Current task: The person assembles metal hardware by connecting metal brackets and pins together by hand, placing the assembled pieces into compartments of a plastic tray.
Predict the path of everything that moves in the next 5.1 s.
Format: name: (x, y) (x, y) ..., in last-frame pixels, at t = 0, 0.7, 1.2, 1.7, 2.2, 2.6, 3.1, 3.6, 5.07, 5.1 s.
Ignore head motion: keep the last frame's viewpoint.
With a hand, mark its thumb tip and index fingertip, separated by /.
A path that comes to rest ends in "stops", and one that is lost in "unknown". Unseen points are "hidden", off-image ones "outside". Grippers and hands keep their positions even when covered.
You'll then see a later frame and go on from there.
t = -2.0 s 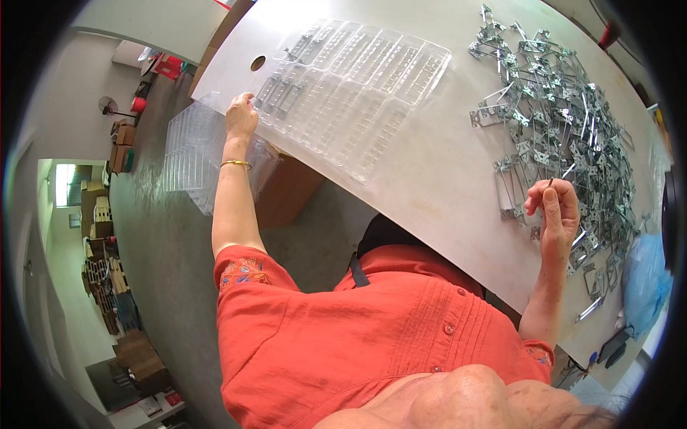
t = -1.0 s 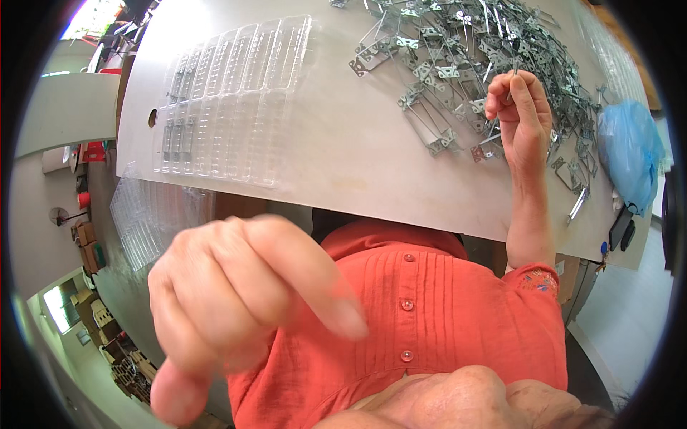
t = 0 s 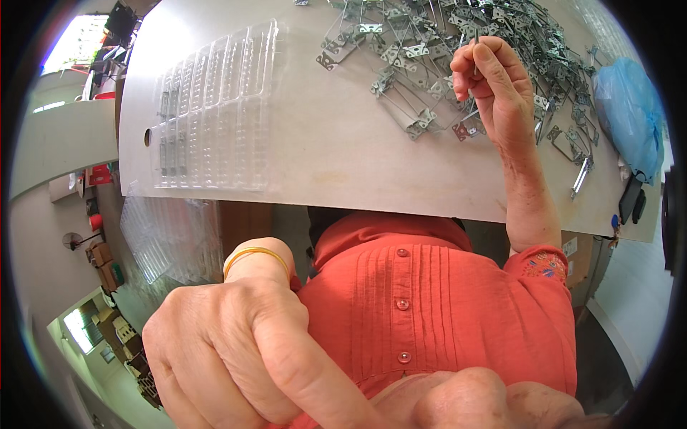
thin metal pin: (477, 39) (468, 39) (460, 43) (453, 45) (437, 46) (415, 66) (426, 54) (415, 67) (412, 76) (412, 76)
metal frame bracket: (339, 47) (339, 47) (338, 44) (332, 38) (408, 68) (397, 87) (377, 74) (394, 84) stops
left hand: outside/(222, 402) (212, 365)/(264, 322) (323, 59)/(313, 60) (312, 57)/(305, 59) (379, 80)/(376, 81) (386, 62)/(402, 86) (355, 54)/(369, 75) (376, 61)/(385, 87) (406, 96)/(387, 95) (408, 97)/(388, 96)
right hand: (487, 50)/(465, 50) (483, 52)/(462, 51) (469, 52)/(456, 59) (461, 55)/(448, 60) (447, 58)/(440, 54) (424, 79)/(424, 76) (433, 65)/(434, 60) (426, 78)/(426, 75) (424, 84)/(421, 78) (424, 84)/(421, 79)

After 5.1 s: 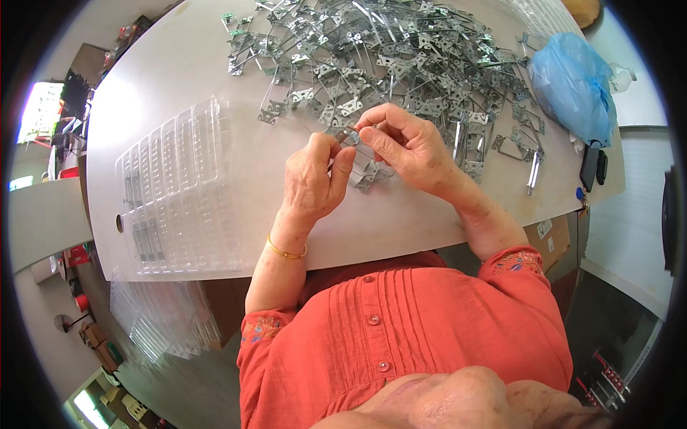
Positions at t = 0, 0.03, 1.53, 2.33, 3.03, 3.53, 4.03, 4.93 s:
metal frame bracket: (340, 144) (340, 144) (340, 139) (328, 150) (332, 142) (334, 138) (326, 148) (315, 142)
left hand: (352, 149)/(335, 152) (354, 150)/(335, 152) (339, 145)/(332, 149) (315, 128)/(324, 145) (328, 135)/(330, 146) (328, 144)/(327, 154) (312, 139)/(313, 148) (287, 138)/(316, 113)
right hand: (366, 136)/(363, 130) (366, 136)/(363, 130) (369, 129)/(356, 128) (367, 134)/(367, 136) (366, 139)/(366, 143) (359, 138)/(359, 139) (347, 155)/(350, 150) (366, 121)/(360, 120)

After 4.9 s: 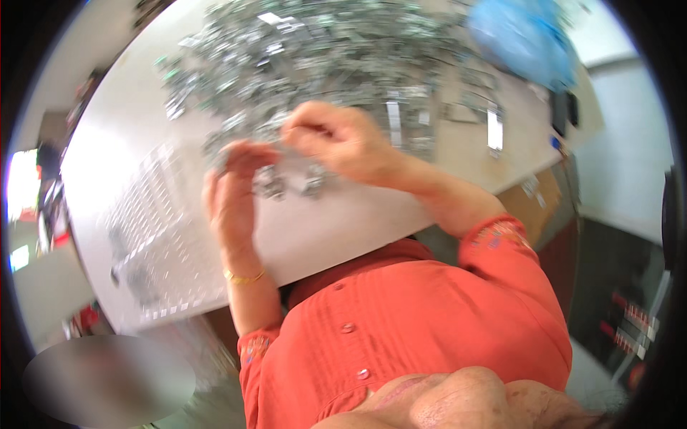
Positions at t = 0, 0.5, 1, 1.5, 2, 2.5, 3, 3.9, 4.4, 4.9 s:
metal frame bracket: (252, 169) (274, 176) (280, 164) (287, 167) (269, 176) (277, 167) (302, 170) (276, 163) (282, 165) (255, 173)
left hand: (225, 174)/(247, 142) (263, 166)/(289, 142) (287, 166)/(284, 139) (305, 173)/(290, 148) (256, 165)/(275, 153) (277, 170)/(280, 154) (311, 184)/(294, 168) (263, 161)/(271, 157) (273, 165)/(279, 158) (227, 161)/(249, 146)
right hand: (291, 136)/(289, 137) (296, 151)/(298, 150) (298, 159)/(301, 156) (298, 156)/(295, 151) (301, 146)/(301, 147) (299, 151)/(302, 148) (301, 150)/(303, 160) (303, 159)/(302, 159) (295, 160)/(299, 164) (297, 160)/(302, 162)

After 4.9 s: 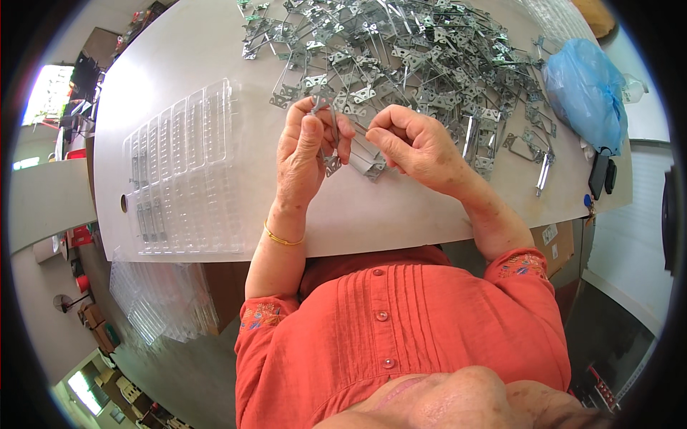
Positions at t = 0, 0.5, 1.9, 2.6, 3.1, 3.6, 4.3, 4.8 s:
thin metal pin: (360, 127) (350, 147) (376, 109) (378, 110) (395, 87) (371, 108) (375, 106) (377, 110)
metal frame bracket: (327, 134) (314, 124) (357, 121) (377, 138) (374, 135) (356, 122) (360, 123) (384, 135)
left hand: (306, 112)/(328, 107) (282, 112)/(316, 89) (342, 123)/(358, 142) (368, 145)/(367, 147) (351, 134)/(359, 144) (336, 125)/(351, 138) (342, 127)/(354, 132) (363, 147)/(365, 154)
right hand: (373, 136)/(375, 140) (362, 154)/(361, 157) (389, 121)/(394, 122) (387, 120)/(386, 113) (401, 96)/(398, 98) (383, 118)/(383, 119) (386, 116)/(388, 120) (388, 110)/(378, 126)

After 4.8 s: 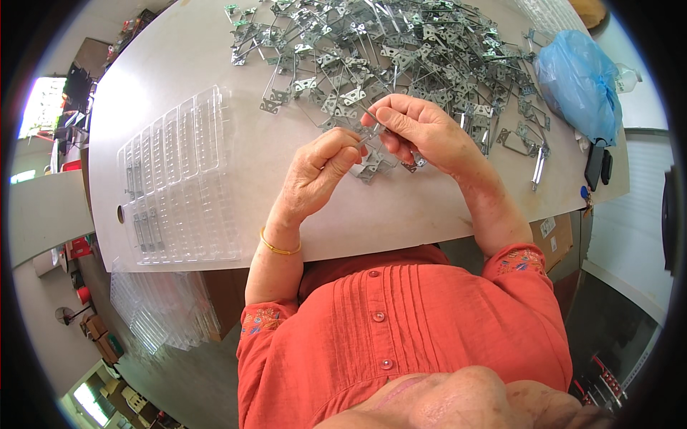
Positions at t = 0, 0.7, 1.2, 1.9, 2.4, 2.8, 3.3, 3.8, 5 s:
thin metal pin: (367, 110) (362, 116) (356, 122) (370, 116) (400, 89) (387, 103) (368, 120) (355, 137) (348, 160)
metal frame bracket: (376, 136) (350, 125) (348, 126) (358, 126) (374, 120) (371, 127) (354, 126) (343, 131) (139, 178)
left hand: (355, 149)/(358, 156) (328, 125)/(342, 140) (333, 130)/(346, 138) (347, 140)/(349, 138) (356, 134)/(357, 128) (370, 143)/(362, 132) (363, 132)/(352, 131) (342, 118)/(346, 127) (140, 179)/(139, 179)
right hand: (379, 110)/(370, 126) (372, 124)/(372, 129) (371, 129)/(370, 135) (377, 119)/(370, 132) (406, 95)/(398, 99) (394, 109)/(387, 110) (376, 125)/(372, 117) (364, 142)/(359, 134) (354, 158)/(351, 149)

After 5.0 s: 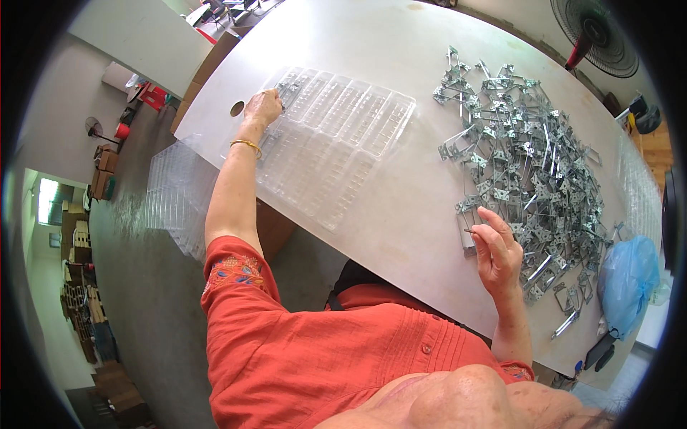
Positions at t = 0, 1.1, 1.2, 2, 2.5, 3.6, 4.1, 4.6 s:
thin metal pin: (470, 232) (514, 216) (515, 212) (539, 207) (533, 206) (510, 206) (500, 214) (496, 214)
metal frame bracket: (282, 100) (305, 99) stops
metal frame bracket: (469, 223) (469, 223) (469, 223) (469, 223) (473, 230) (489, 210) (492, 207) (488, 218)
left hand: (279, 100)/(276, 100) (411, 121)/(421, 113) (446, 143)/(462, 137) (467, 306)/(498, 293) (453, 230)/(471, 225) (493, 191)/(490, 207) (487, 210)/(480, 213) (484, 227)/(479, 223)
right hand: (474, 234)/(479, 227) (510, 223)/(510, 217) (512, 220)/(512, 215) (537, 218)/(537, 209) (532, 218)/(532, 208) (513, 220)/(514, 215) (503, 224)/(508, 218) (501, 223)/(497, 213)

